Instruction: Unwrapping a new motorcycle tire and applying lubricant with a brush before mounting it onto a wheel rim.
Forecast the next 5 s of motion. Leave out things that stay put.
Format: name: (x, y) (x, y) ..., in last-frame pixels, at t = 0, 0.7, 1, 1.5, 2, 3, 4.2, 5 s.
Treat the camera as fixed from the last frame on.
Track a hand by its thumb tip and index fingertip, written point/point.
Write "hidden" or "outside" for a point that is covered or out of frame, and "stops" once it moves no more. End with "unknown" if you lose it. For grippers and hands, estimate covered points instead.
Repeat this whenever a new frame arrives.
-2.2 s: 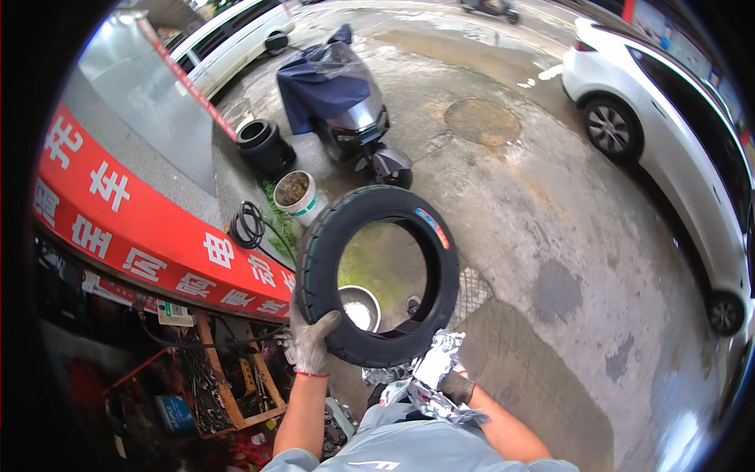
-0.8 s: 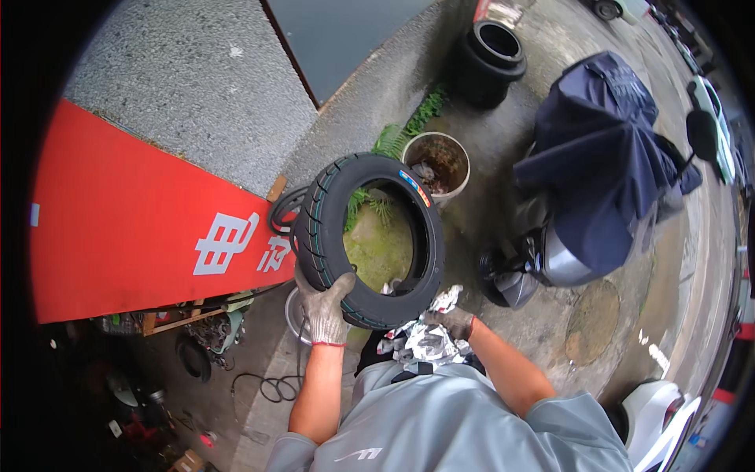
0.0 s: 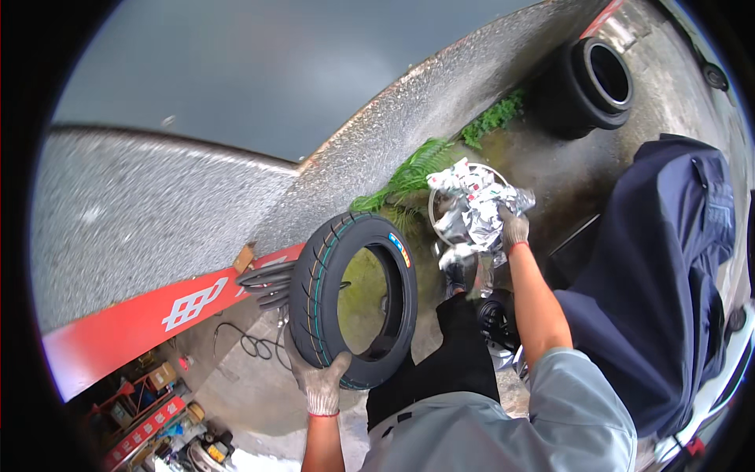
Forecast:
new black tire with colored label: (353, 301) (379, 278) (382, 268) (391, 271) (388, 278) (402, 287) (446, 240) (467, 231)
crumpled silver foil wrapper: (474, 210) (456, 205) (465, 207) stops
left hand: (346, 356)/(288, 322) (382, 328)/(324, 305) (387, 319)/(331, 292) (392, 320)/(337, 294) (400, 320)/(346, 288) (394, 316)/(347, 306) (374, 302)/(377, 283) (372, 289)/(387, 266)
right hand: (498, 211)/(499, 210) (460, 196)/(466, 183) (405, 305)/(406, 294) (421, 275)/(426, 268) (403, 328)/(399, 325) (411, 240)/(399, 248) (487, 167)/(479, 153) (557, 195)/(535, 98)

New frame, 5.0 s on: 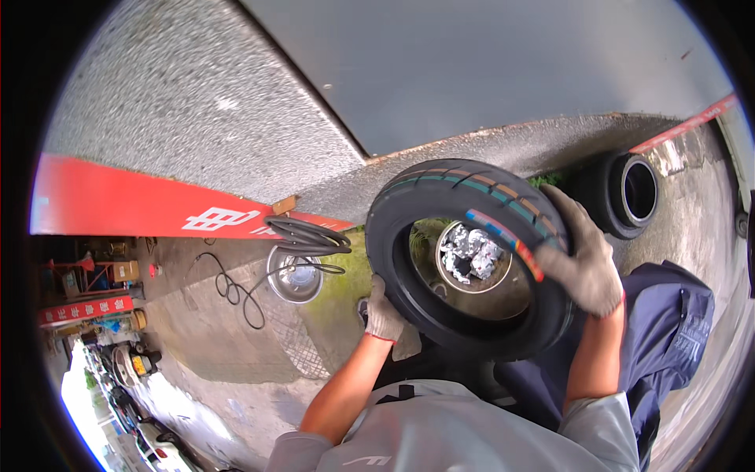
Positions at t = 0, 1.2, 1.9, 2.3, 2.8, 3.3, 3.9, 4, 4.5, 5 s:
new black tire with colored label: (472, 260) (200, 394) (156, 390) (161, 398) (131, 347) (116, 288) (126, 250) (128, 247) stops
small red plastic bucket: hidden (155, 269) (155, 269) (155, 269) (155, 269) (155, 269) (155, 269) (154, 269) (157, 255) (156, 214)
left hand: (377, 276)/(395, 265) (196, 436)/(183, 419) (160, 407)/(161, 413) (160, 403)/(161, 413) (131, 350)/(129, 355) (115, 293)/(114, 293) (125, 253)/(122, 251) (126, 248)/(122, 246) (125, 239)/(122, 236) (125, 239)/(124, 235)
right hand: (540, 253)/(554, 191) (207, 327)/(208, 326) (160, 345)/(164, 349) (164, 317)/(167, 317) (152, 300)/(155, 301) (144, 275)/(146, 277) (148, 265)/(152, 258) (153, 268)/(154, 261) (156, 251)/(158, 249) (153, 217)/(156, 217)

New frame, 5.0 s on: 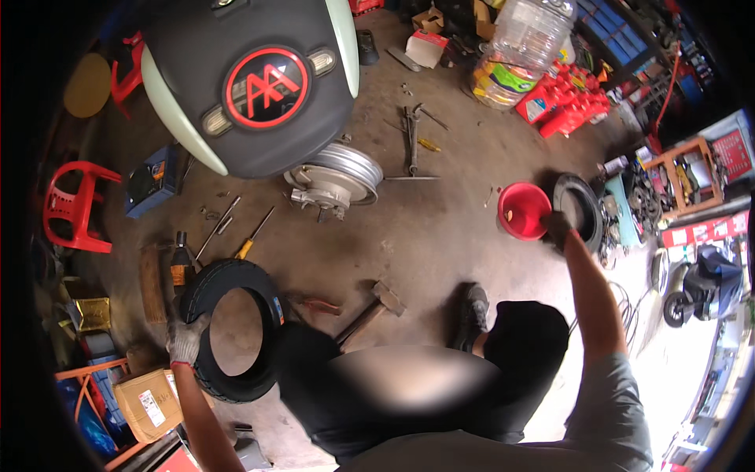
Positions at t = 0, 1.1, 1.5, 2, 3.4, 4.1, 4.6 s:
new black tire with colored label: (232, 329) (243, 340) (246, 337) (293, 292) (394, 231) (382, 239) (397, 228)
small red plastic bucket: (524, 211) (488, 153) stops
wooden-handled sledgehammer: (372, 310) (362, 317) (359, 325) (479, 228) (529, 182) stops
bunch of metal wrenches and screwdriver: (413, 144) (413, 144) (413, 144) (413, 144) (414, 140) (421, 108) (423, 104)
left hand: (205, 317)/(179, 295) (212, 345)/(183, 343) (217, 339)/(183, 330) (276, 329)/(221, 291) (399, 267)/(354, 230) (369, 267)/(349, 243) (395, 257)/(349, 224)
right hand: (539, 220)/(537, 221) (392, 294)/(381, 290) (370, 316)/(364, 311) (492, 235)/(488, 226) (404, 175)/(394, 166) (419, 124)/(417, 115) (484, 151)/(483, 146)

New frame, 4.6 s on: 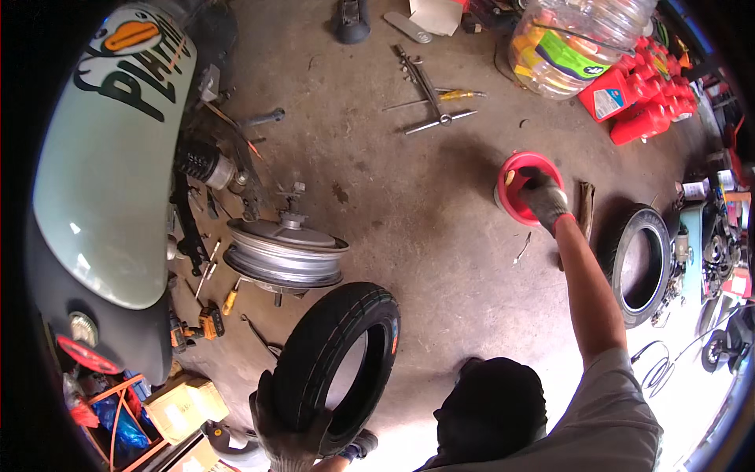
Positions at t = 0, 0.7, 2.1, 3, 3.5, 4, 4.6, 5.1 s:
new black tire with colored label: (336, 366) (404, 254) (404, 237) (400, 241) (409, 246) (445, 267) (483, 329) (457, 291)
wooden-handled brush: (511, 178) (553, 170) (435, 292) (476, 216) (474, 201) (588, 202) (539, 184) (579, 245)
left hand: (321, 414)/(266, 375) (382, 272)/(304, 218) (325, 208)/(299, 181) (328, 224)/(293, 193) (340, 233)/(304, 199) (424, 327)/(368, 259) (455, 396)/(495, 352) (392, 344)/(423, 273)
right hand: (523, 180)/(523, 169) (541, 168)/(546, 163) (434, 274)/(425, 264) (466, 231)/(462, 220) (466, 202)/(465, 194) (581, 192)/(575, 189) (529, 184)/(527, 180) (570, 237)/(565, 233)

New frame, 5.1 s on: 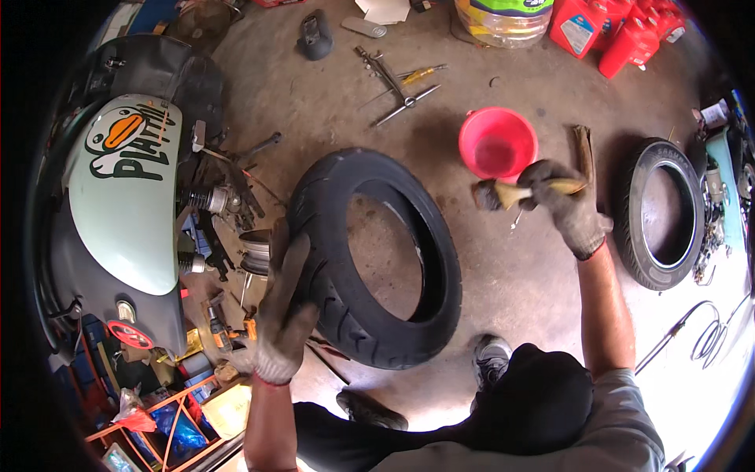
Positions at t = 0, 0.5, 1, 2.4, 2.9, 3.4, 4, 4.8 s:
new black tire with colored label: (373, 258) (359, 243) (355, 243) (353, 239) (354, 239) (354, 244) (329, 275) (307, 322)
small red plastic bucket: (498, 144) (498, 144) (498, 144) (498, 144) (498, 144) (498, 144) (502, 97) (330, 132)
wooden-handled brush: (525, 191) (447, 274) (457, 217) (415, 290) (454, 247) (527, 144) (514, 94) hidden
left hand: (320, 308)/(325, 245) (319, 272)/(297, 210) (319, 264)/(289, 211) (286, 248)/(286, 206) (290, 253)/(292, 208) (291, 262)/(288, 223) (343, 317)/(305, 281) (328, 307)/(305, 260)
right hand: (534, 187)/(528, 183) (441, 275)/(440, 265) (446, 212)/(448, 206) (417, 272)/(413, 270) (448, 258)/(448, 250) (524, 148)/(523, 145) (527, 98)/(533, 96) (341, 207)/(328, 184)

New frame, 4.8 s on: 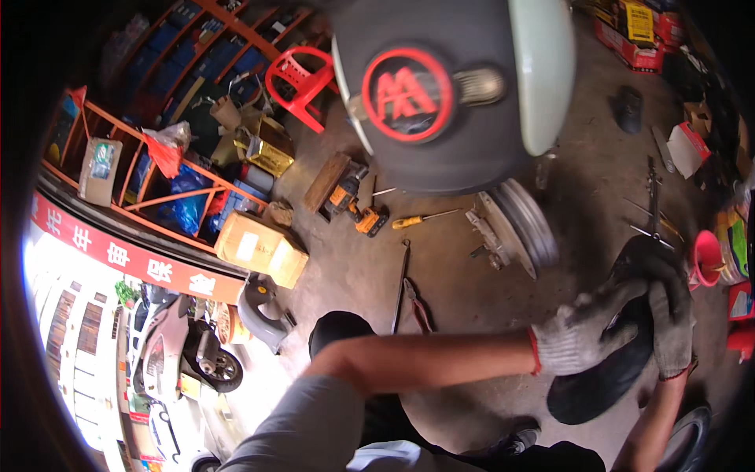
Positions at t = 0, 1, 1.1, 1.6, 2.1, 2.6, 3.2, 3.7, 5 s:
new black tire with colored label: (613, 330) (633, 359) (631, 361) (613, 347) (589, 311) (594, 295) (426, 188) stops
low wooden stool: (326, 183) (322, 179) (325, 179) (328, 193) (321, 238) (319, 235) (296, 215) (294, 199) (308, 238)
metal tire levers: hidden (408, 120) (408, 120) (408, 120) (408, 120) (408, 120) (408, 120) (419, 118) (343, 171)
left hand: (619, 333)/(631, 288) (334, 197)/(318, 183) (334, 196)/(319, 181) (328, 208)/(324, 204) (316, 262)/(311, 258) (315, 220)/(311, 214) (310, 215)/(307, 209) (312, 215)/(307, 209) (314, 219)/(307, 225)
right hand: (666, 287)/(664, 263) (701, 331)/(719, 305) (699, 340)/(718, 314) (681, 315)/(707, 290) (672, 243)/(692, 214) (652, 237)/(661, 208) (418, 180)/(421, 171) (429, 125)/(430, 118) (367, 157)/(382, 148)

